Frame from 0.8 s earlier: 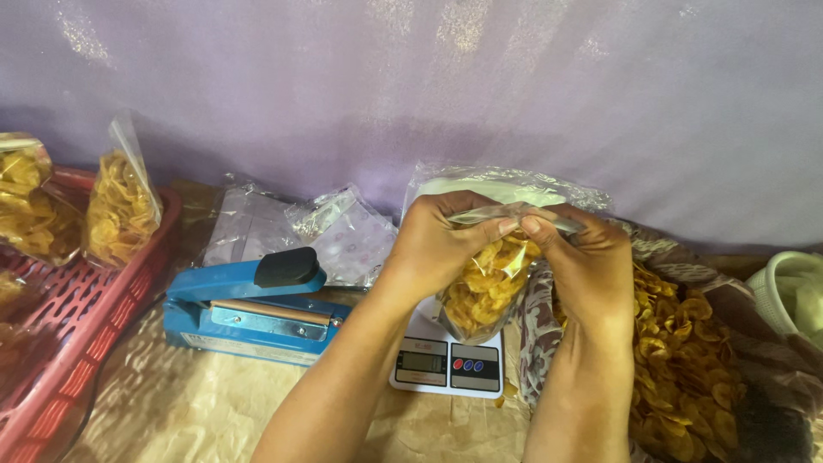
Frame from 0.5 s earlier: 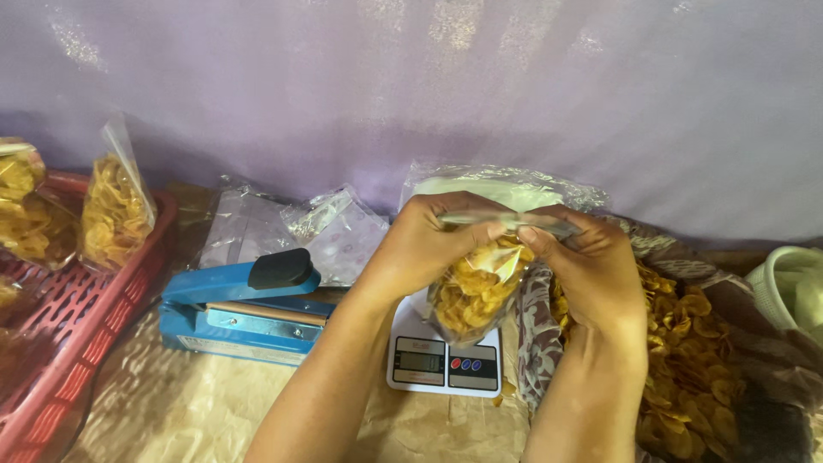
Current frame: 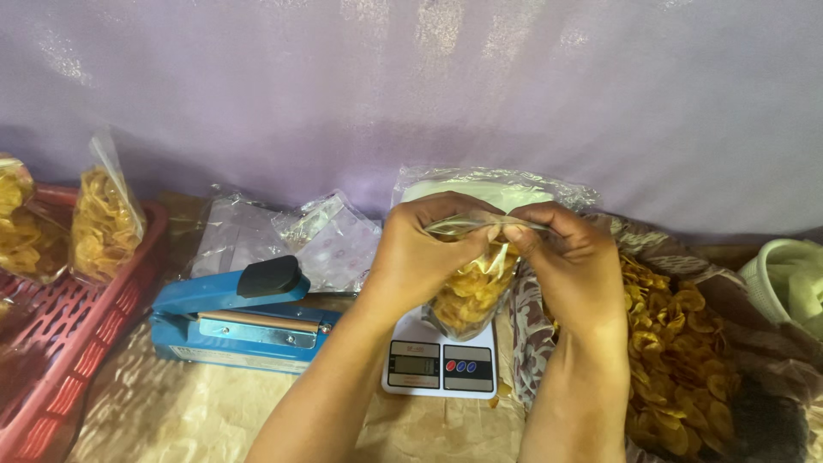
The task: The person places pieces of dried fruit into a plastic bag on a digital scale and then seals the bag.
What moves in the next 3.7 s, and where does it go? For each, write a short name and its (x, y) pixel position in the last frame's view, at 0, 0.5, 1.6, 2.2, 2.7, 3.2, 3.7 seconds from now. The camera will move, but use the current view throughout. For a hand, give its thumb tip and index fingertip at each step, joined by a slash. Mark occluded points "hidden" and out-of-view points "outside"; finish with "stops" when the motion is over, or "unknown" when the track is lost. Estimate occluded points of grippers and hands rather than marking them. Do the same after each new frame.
clear plastic bag of dried fruit chips: (473, 277) (479, 273) (470, 261) (509, 223) (500, 242) (465, 255) (463, 259)
left hand: (490, 233)/(490, 219) (481, 219)/(478, 216) (451, 182)/(466, 197) (492, 294)/(501, 221) (484, 230)/(483, 198) (456, 193)/(467, 193) (434, 181)/(453, 189)
right hand: (510, 230)/(507, 217) (517, 219)/(520, 204) (520, 196)/(513, 200) (596, 183)/(573, 177) (569, 185)/(552, 186) (503, 208)/(502, 196) (528, 207)/(529, 208)

